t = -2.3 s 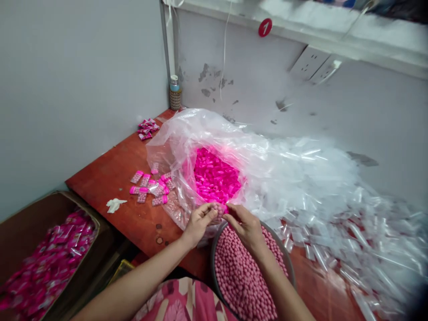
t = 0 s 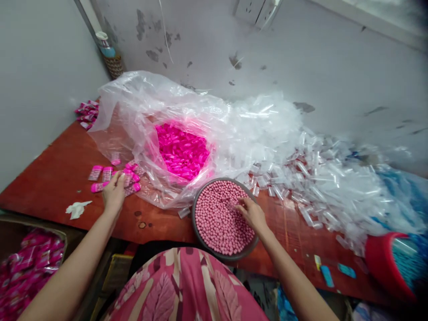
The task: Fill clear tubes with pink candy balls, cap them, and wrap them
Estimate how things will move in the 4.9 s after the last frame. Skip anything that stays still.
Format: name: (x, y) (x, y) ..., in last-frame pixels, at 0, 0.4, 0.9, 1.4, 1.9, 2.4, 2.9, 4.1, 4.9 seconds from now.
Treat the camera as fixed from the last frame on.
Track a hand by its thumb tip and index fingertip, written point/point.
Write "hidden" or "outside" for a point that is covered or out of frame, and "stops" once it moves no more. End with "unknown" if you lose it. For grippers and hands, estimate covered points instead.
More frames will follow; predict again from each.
clear plastic tube: (232, 206) (228, 205) (223, 208) (222, 203) (190, 196) (175, 184) (185, 179) (203, 195) (205, 197)
pink tube cap: hidden hidden hidden hidden hidden hidden (193, 173) (209, 191) (211, 195)
left hand: (124, 175)/(122, 171) (222, 208)/(224, 195) (224, 212)/(229, 209) (222, 204)/(224, 203) (185, 192)/(190, 191) (166, 177)/(170, 175) (180, 174)/(182, 171) (202, 199)/(207, 192) (204, 202)/(209, 196)
right hand: (237, 205)/(238, 201) (237, 208)/(238, 200) (229, 219)/(229, 208) (233, 209)/(232, 202) (191, 164)/(187, 163) (186, 160)/(186, 159) (189, 177)/(189, 172) (208, 200)/(207, 198) (223, 195)/(217, 191)

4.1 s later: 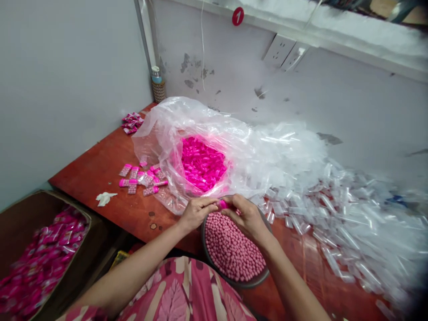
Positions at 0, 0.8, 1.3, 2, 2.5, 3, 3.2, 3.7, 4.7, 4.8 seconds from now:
clear plastic tube: (216, 206) (217, 209) (207, 209) (157, 177) stops
pink tube cap: (223, 204) (224, 207) (212, 209) (160, 171) stops
clear plastic tube: hidden hidden hidden hidden hidden (287, 237) (292, 247) (273, 216) (250, 208) (249, 206)
clear plastic tube: hidden hidden hidden hidden hidden hidden hidden (260, 212) (248, 208) (247, 206)
left hand: (218, 207)/(223, 202) (219, 210)/(224, 206) (213, 209)/(217, 205) (181, 174)/(178, 169) (262, 212)/(267, 204) (280, 231)/(283, 229) (267, 224)/(263, 224) (274, 221)/(267, 211) (260, 216)/(255, 205) (260, 213)/(252, 207)
right hand: (223, 209)/(223, 207) (238, 207)/(232, 203) (219, 203)/(213, 203) (288, 210)/(290, 210) (280, 213)/(281, 212) (290, 240)/(285, 237) (291, 242)/(288, 243) (282, 219)/(277, 220) (266, 202)/(259, 195) (264, 200)/(257, 194)

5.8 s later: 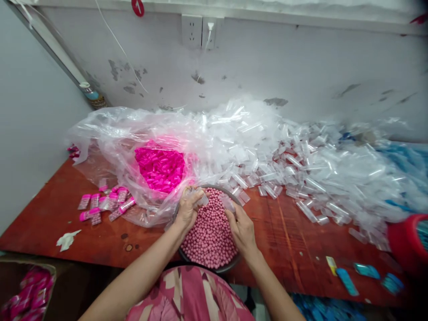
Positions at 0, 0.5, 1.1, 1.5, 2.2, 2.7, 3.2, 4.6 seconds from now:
clear plastic tube: (199, 198) (198, 206) (196, 206) (199, 215) hidden hidden (207, 225) (187, 218)
clear plastic tube: (196, 196) (195, 206) (192, 203) (196, 213) hidden hidden hidden hidden
clear plastic tube: (203, 200) (200, 207) (197, 209) (201, 219) hidden hidden hidden hidden
clear plastic tube: (227, 203) (213, 214) (198, 213) (206, 221) hidden hidden hidden hidden
left hand: (202, 191)/(197, 188) (209, 209)/(205, 190) (196, 204)/(190, 182) (205, 223)/(203, 188) (198, 209)/(198, 200) (205, 211)/(206, 201) (203, 230)/(206, 225) (185, 220)/(190, 216)
right hand: (228, 212)/(226, 201) (218, 214)/(216, 221) (241, 198)/(232, 197) (205, 233)/(200, 204) (225, 222)/(221, 214) (205, 222)/(203, 207) (208, 230)/(212, 206) (193, 222)/(193, 220)

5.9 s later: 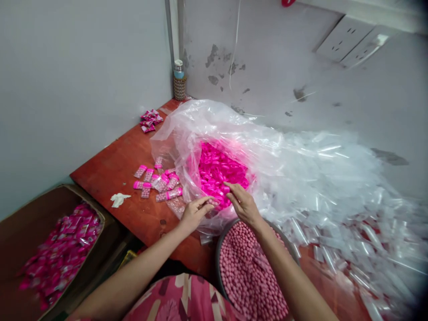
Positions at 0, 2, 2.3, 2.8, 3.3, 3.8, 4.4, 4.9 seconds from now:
clear plastic tube: (211, 205) (175, 194) hidden hidden hidden hidden hidden hidden
clear plastic tube: hidden (274, 269) (270, 264) (275, 267) (251, 245) (210, 214) (194, 196) (220, 214)
pink tube cap: (227, 189) (182, 192) hidden hidden hidden hidden hidden hidden
pink tube cap: hidden hidden hidden hidden hidden hidden (217, 177) (233, 205)
left hand: (213, 206)/(215, 199) (180, 196)/(177, 189) unknown
right hand: (228, 194)/(222, 183) (231, 230)/(228, 221) (265, 257)/(262, 253) (280, 263)/(274, 251) (259, 247)/(256, 243) (223, 182)/(220, 180) (218, 177)/(217, 174) (234, 207)/(235, 197)

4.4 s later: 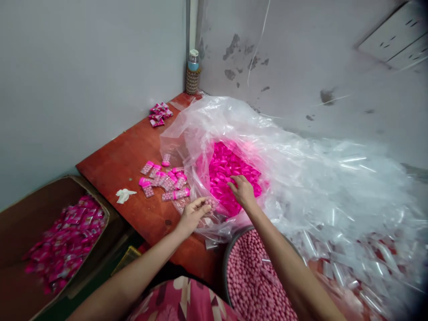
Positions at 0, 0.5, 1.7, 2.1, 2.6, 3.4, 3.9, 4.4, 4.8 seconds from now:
clear plastic tube: (209, 205) (241, 231) (257, 268) (257, 273) (229, 247) (199, 205) hidden hidden hidden
clear plastic tube: (309, 297) (309, 297) (309, 297) (309, 297) (309, 297) (289, 296) outside (280, 287) (253, 250)
pink tube cap: (231, 183) (257, 223) (270, 271) (267, 274) (236, 246) (203, 198) hidden hidden hidden
left hand: (211, 206)/(211, 199) (239, 228)/(240, 217) (247, 249)/(250, 240) (244, 253)/(248, 245) (222, 236)/(223, 227) (269, 284)/(275, 266) (290, 307)/(293, 299) (270, 278)/(273, 273) (250, 249)/(257, 250)
right hand: (231, 182)/(230, 178) (253, 221)/(253, 208) (262, 266)/(261, 247) (265, 261)/(258, 254) (236, 242)/(231, 233) (286, 292)/(282, 280) (297, 318)/(290, 295) (279, 289)/(278, 290) (263, 257)/(263, 262)

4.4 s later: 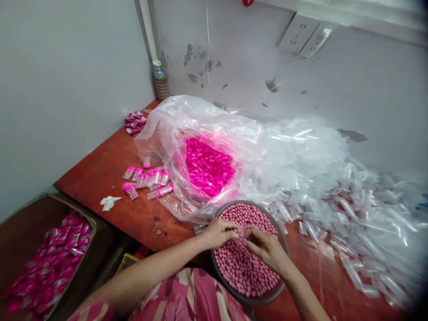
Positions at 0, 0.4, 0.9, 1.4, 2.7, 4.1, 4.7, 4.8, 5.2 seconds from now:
clear plastic tube: (241, 234) (217, 211) (184, 180) (193, 189) (209, 226) hidden hidden hidden hidden
clear plastic tube: hidden hidden hidden hidden hidden (252, 238) (234, 223) (231, 222) (208, 200)
pink tube cap: hidden hidden hidden (203, 188) (214, 225) hidden hidden hidden hidden
left hand: (239, 235)/(243, 232) (220, 216)/(226, 215) (187, 185)/(192, 184) (201, 195)/(204, 190) (210, 224)/(216, 220) (260, 245)/(264, 241) (234, 225)/(236, 222) (226, 220)/(229, 214) (202, 191)/(209, 189)
right hand: (246, 240)/(246, 242) (236, 223)/(237, 227) (202, 162)/(201, 162) (205, 192)/(204, 185) (215, 218)/(213, 219) (264, 252)/(263, 241) (246, 215)/(243, 209) (237, 192)/(234, 189) (226, 162)/(228, 163)

